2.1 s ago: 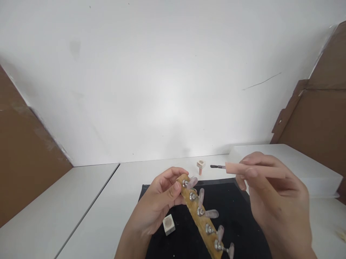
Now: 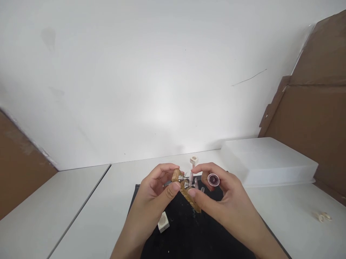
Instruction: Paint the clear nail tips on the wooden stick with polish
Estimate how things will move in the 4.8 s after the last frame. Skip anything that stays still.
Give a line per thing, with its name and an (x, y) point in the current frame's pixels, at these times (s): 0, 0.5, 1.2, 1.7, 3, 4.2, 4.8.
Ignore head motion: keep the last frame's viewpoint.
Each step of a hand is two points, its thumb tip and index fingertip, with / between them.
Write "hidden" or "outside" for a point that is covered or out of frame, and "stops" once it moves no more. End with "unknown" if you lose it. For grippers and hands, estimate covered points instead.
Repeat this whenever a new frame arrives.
wooden stick with clear nail tips: (187, 192) (184, 189) (191, 202) (184, 215) (196, 219) (195, 214) (194, 216)
pink nail polish brush cap: (214, 180) (212, 184) (242, 176) (239, 165) (243, 201) (246, 201) (243, 197)
left hand: (181, 178)/(180, 170) (183, 178)/(180, 170) (176, 174)/(179, 169) (169, 166)/(177, 166) (177, 167)/(183, 165) (171, 163)/(181, 164) (172, 163)/(180, 164)
right hand: (190, 188)/(189, 177) (191, 189)/(187, 181) (218, 170)/(210, 161) (235, 164)/(236, 142) (226, 198)/(230, 208) (235, 200)/(229, 208) (232, 202)/(228, 210)

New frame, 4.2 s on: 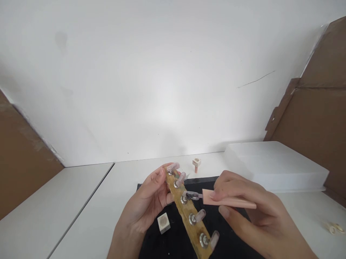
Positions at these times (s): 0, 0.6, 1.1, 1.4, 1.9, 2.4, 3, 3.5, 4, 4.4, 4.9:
wooden stick with clear nail tips: (186, 210) (185, 211) (185, 211) (185, 210) (185, 209) (185, 208) (183, 212) (184, 214) (184, 216) stops
pink nail polish brush cap: (226, 201) (224, 198) (224, 201) (225, 202) (226, 204) (225, 203) (224, 201) (222, 199) (216, 197) stops
right hand: (220, 200)/(209, 204) (216, 201)/(208, 207) (218, 203)/(212, 201) (217, 202)/(209, 205) (218, 198)/(208, 212) (215, 200)/(209, 218) (214, 198)/(205, 215) (218, 205)/(206, 206) (214, 201)/(200, 197) (215, 199)/(202, 200) (215, 195)/(200, 200)

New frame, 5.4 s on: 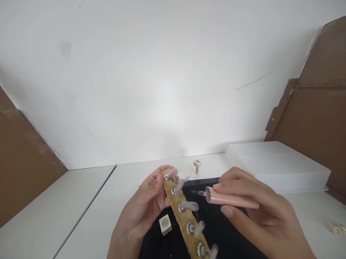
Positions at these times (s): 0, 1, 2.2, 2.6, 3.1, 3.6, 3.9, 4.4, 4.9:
wooden stick with clear nail tips: (183, 217) (180, 195) (179, 195) (181, 198) (179, 201) (179, 206) (177, 205) (180, 207) (177, 208)
pink nail polish brush cap: (228, 198) (232, 205) (234, 199) (229, 200) (235, 202) (231, 201) (235, 202) (228, 203) (233, 202)
left hand: (166, 172)/(174, 169) (164, 179)/(166, 168) (162, 177)/(165, 168) (165, 172)/(168, 167) (161, 171)/(167, 168) (161, 169)/(167, 167) (160, 169)/(166, 167) (160, 168)/(167, 166) (157, 169)/(165, 168)
right hand: (220, 200)/(212, 192) (222, 202)/(211, 201) (223, 198)/(210, 198) (223, 201)/(206, 202) (223, 199)/(212, 197) (222, 198)/(211, 201) (222, 199)/(212, 198) (221, 201)/(202, 198) (226, 201)/(212, 203)

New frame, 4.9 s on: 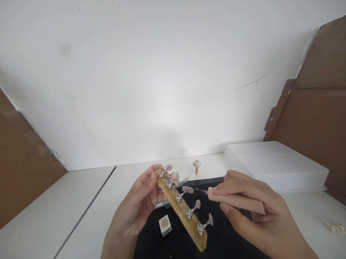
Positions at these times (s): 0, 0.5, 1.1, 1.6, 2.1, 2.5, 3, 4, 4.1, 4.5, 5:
wooden stick with clear nail tips: (179, 206) (181, 208) (182, 209) (183, 209) (185, 211) (184, 209) (183, 211) (179, 213) (180, 213) (182, 211) (177, 214)
pink nail polish brush cap: (232, 200) (228, 200) (231, 202) (231, 203) (228, 204) (228, 203) (229, 203) (233, 206) (232, 206) (230, 208) (233, 206)
left hand: (160, 170)/(167, 168) (161, 170)/(167, 170) (161, 172)/(167, 174) (164, 173)/(168, 173) (166, 174)/(171, 176) (164, 178)/(169, 175) (162, 179)/(168, 175) (159, 182)/(166, 176) (159, 181)/(166, 175) (162, 179)/(168, 173) (157, 181)/(163, 174)
right hand: (225, 199)/(213, 200) (219, 200)/(209, 199) (222, 201)/(209, 202) (222, 200)/(210, 205) (216, 207)/(206, 203) (219, 204)/(208, 204) (218, 205)/(209, 206) (224, 207)/(212, 208) (224, 207)/(212, 208) (218, 212)/(206, 212) (224, 207)/(210, 208)

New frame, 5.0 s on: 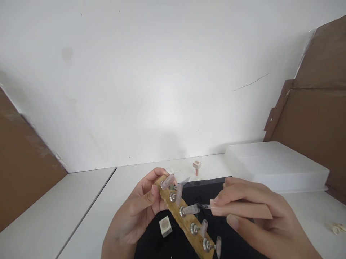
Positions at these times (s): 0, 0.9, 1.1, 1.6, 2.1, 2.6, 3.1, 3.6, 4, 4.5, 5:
wooden stick with clear nail tips: (182, 217) (186, 214) (183, 215) (184, 213) (182, 211) (183, 211) (185, 208) (182, 205) (185, 202) (183, 199) (179, 206)
pink nail polish brush cap: (237, 209) (233, 210) (235, 209) (234, 212) (236, 211) (236, 207) (233, 207) (236, 209) (233, 203) (233, 209) (236, 199)
left hand: (162, 184)/(168, 177) (166, 180)/(172, 175) (164, 180)/(169, 175) (164, 177)/(170, 174) (163, 178)/(169, 174) (162, 181)/(168, 176) (163, 185)/(169, 175) (161, 189)/(166, 178) (166, 196)/(170, 182) (171, 202)/(172, 187) (166, 211)/(168, 194)
right hand: (228, 210)/(215, 211) (222, 211)/(209, 210) (224, 209)/(213, 210) (223, 215)/(211, 217) (220, 212)/(208, 210) (230, 207)/(217, 212) (223, 206)/(212, 211) (225, 209)/(212, 215) (229, 205)/(214, 214) (225, 207)/(214, 218) (226, 199)/(218, 209)

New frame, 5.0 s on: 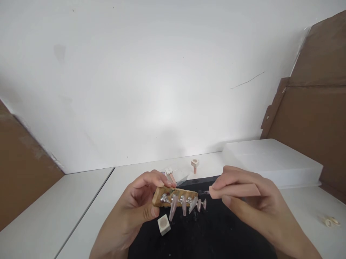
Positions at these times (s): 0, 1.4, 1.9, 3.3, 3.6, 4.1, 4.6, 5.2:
wooden stick with clear nail tips: (175, 199) (182, 206) (185, 206) (184, 191) (180, 193) (171, 211) (170, 202) (167, 200)
pink nail polish brush cap: (231, 191) (235, 192) (231, 198) (226, 195) (229, 188) (236, 198) (238, 196) (232, 198)
left hand: (162, 204)/(164, 188) (160, 180)/(165, 175) (162, 174)/(167, 172) (168, 176)/(171, 168) (163, 177)/(166, 170) (164, 166)/(172, 169) (170, 164)/(175, 170) (177, 161)/(181, 170)
right hand: (222, 192)/(213, 200) (225, 190)/(214, 193) (221, 196)/(209, 198) (221, 196)/(208, 200) (222, 188)/(212, 195) (230, 195)/(228, 217) (232, 195)/(222, 209) (217, 199)/(219, 216)

